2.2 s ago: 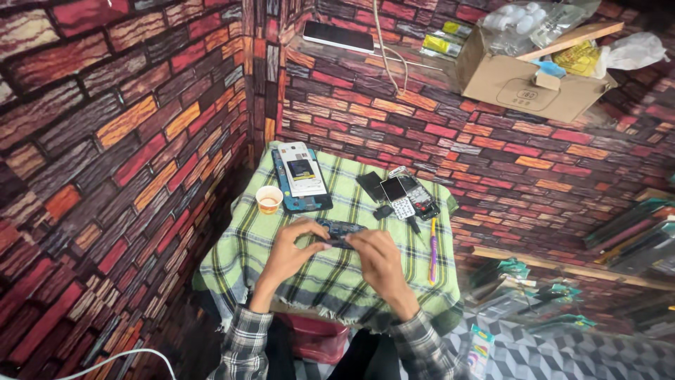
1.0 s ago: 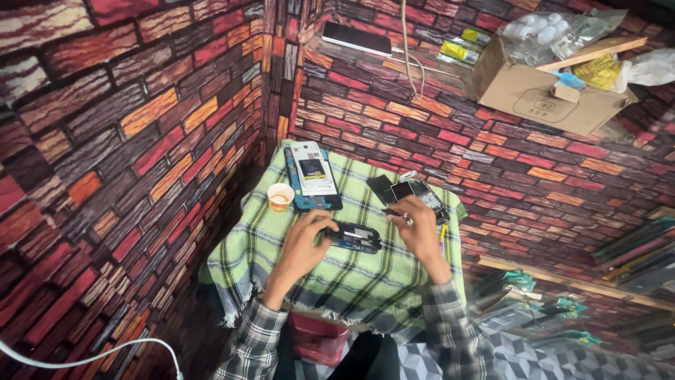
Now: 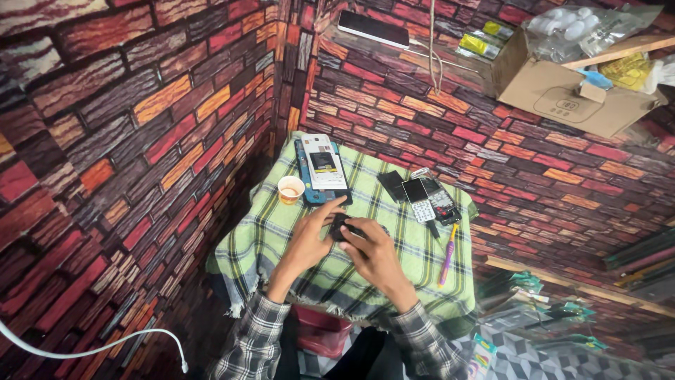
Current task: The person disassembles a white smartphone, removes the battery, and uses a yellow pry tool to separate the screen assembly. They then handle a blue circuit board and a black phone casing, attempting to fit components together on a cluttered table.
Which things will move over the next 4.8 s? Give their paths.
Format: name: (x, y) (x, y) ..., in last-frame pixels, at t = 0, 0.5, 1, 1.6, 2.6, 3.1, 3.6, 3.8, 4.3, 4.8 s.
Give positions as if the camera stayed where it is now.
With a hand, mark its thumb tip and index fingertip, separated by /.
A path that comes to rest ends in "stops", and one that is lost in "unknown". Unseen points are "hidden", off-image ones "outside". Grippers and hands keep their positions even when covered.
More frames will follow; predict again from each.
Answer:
black phone casing: (344, 228) (347, 231) (353, 230) (360, 233) (351, 230) (349, 228) (350, 229) (353, 230) (357, 229) (352, 227)
left hand: (332, 235)/(343, 197) (332, 235)/(347, 201) (337, 245)/(349, 202) (337, 245)/(350, 203) (338, 244)/(339, 187) (338, 243)/(339, 187) (342, 245)/(338, 187) (340, 243)/(337, 186) (344, 246)/(338, 187) (344, 246)/(342, 192)
right hand: (343, 247)/(343, 230) (341, 242)/(347, 227) (341, 243)/(348, 213) (371, 216)/(368, 206) (347, 232)/(343, 213) (343, 239)/(344, 216) (344, 250)/(343, 226) (344, 256)/(345, 223) (346, 250)/(349, 222) (346, 248)/(348, 222)

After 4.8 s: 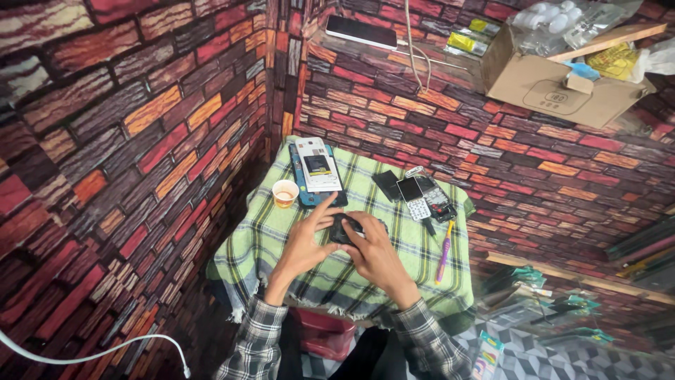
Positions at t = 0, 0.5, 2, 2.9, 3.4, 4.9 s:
black phone casing: (348, 228) (354, 225) (351, 230) (356, 229) (356, 230) (357, 215)
left hand: (341, 247)/(337, 194) (343, 244)/(344, 226) (341, 224)/(350, 219) (341, 226)/(337, 208) (343, 223)/(340, 207) (355, 235)/(360, 189)
right hand: (343, 249)/(344, 223) (357, 247)/(350, 231) (358, 241)/(358, 226) (362, 250)/(363, 220) (362, 251)/(364, 222) (372, 231)/(364, 211)

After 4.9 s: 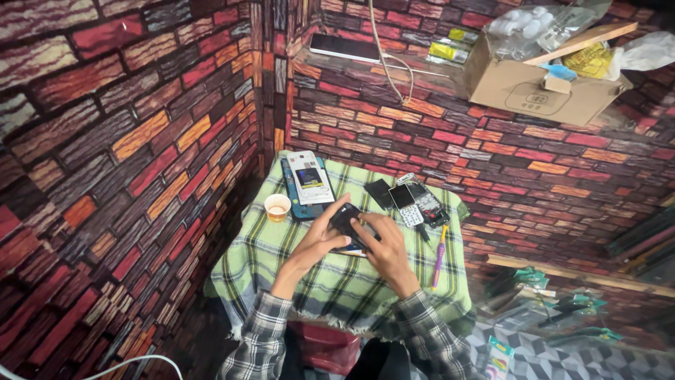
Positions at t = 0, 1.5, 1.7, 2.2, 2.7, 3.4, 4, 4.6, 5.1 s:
black phone casing: (348, 224) (343, 226) (341, 225) (349, 229) (350, 229) (354, 222) (339, 209) (334, 207) (333, 207)
left hand: (347, 244)/(349, 198) (349, 252)/(344, 199) (348, 249)/(342, 198) (349, 251)/(348, 203) (347, 232)/(351, 215) (342, 225)/(337, 208) (325, 219)/(315, 205) stops
right hand: (364, 239)/(354, 219) (343, 246)/(344, 238) (344, 245)/(344, 236) (348, 228)/(353, 210) (354, 225)/(356, 216) (373, 226)/(376, 202) (355, 254)/(350, 228) stops

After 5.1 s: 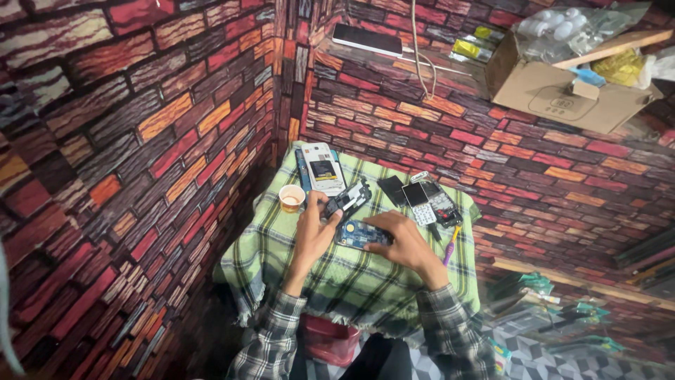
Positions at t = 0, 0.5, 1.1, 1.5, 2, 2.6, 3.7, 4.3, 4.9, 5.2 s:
blue circuit board: (364, 235) (361, 236) (362, 235) (361, 236) (362, 236) (360, 235) (401, 233) (364, 237) stops
right hand: (366, 248)/(366, 220) (371, 255)/(369, 232) (368, 252)/(366, 232) (370, 248)/(365, 233) (369, 250)/(365, 235) (382, 244)/(386, 221) (400, 221)/(401, 194) (356, 240)/(359, 217) (359, 256)/(350, 226) (360, 251)/(351, 234)

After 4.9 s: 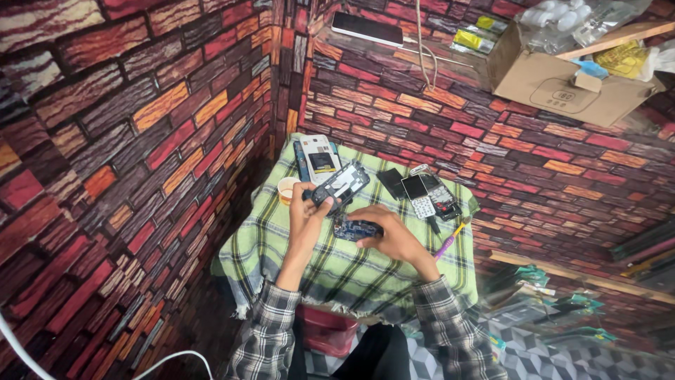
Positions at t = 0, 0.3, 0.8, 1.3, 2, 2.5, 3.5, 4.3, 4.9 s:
black phone casing: (341, 186) (341, 186) (341, 188) (341, 189) (341, 189) (343, 189) (363, 214) (361, 225) (363, 225)
left hand: (331, 199)/(318, 188) (330, 199)/(318, 188) (330, 201)/(319, 190) (329, 200)/(318, 189) (330, 200)/(319, 188) (332, 202)/(319, 188) (347, 210)/(353, 205) (349, 214)/(347, 206) (347, 213)/(343, 208)
right hand: (357, 249)/(348, 218) (358, 244)/(349, 227) (358, 241)/(350, 228) (363, 244)/(363, 231) (361, 245)/(362, 235) (360, 247)/(363, 234) (379, 229)/(378, 212) (377, 219)/(380, 207) (364, 242)/(369, 217)

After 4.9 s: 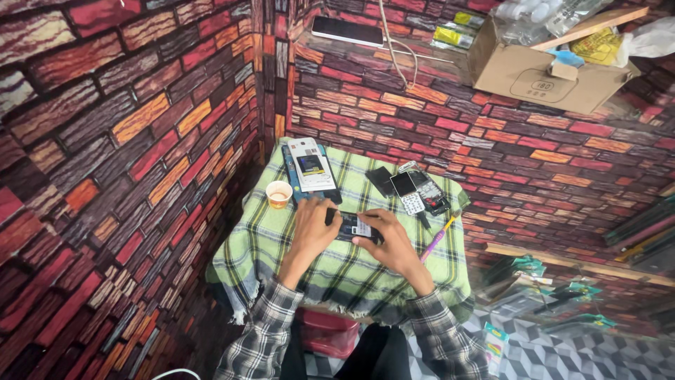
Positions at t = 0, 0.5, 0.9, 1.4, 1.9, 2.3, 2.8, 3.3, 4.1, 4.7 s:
black phone casing: (353, 226) (352, 230) (354, 228) (353, 229) (353, 229) (352, 227) (353, 229) (352, 239) (350, 211) (345, 202)
left hand: (337, 215)/(333, 210) (341, 231)/(337, 210) (340, 231)/(336, 210) (331, 232)/(333, 211) (335, 236)/(335, 214) (334, 238)/(336, 207) (336, 240)/(340, 205) (330, 249)/(337, 234) (333, 227)/(330, 189) (328, 224)/(321, 187)
right hand: (355, 242)/(359, 218) (356, 245)/(360, 221) (357, 244)/(360, 219) (354, 245)/(360, 222) (356, 247)/(361, 222) (356, 246)/(361, 217) (362, 245)/(362, 218) (374, 250)/(372, 244) (379, 221)/(376, 215) (348, 232)/(351, 218)

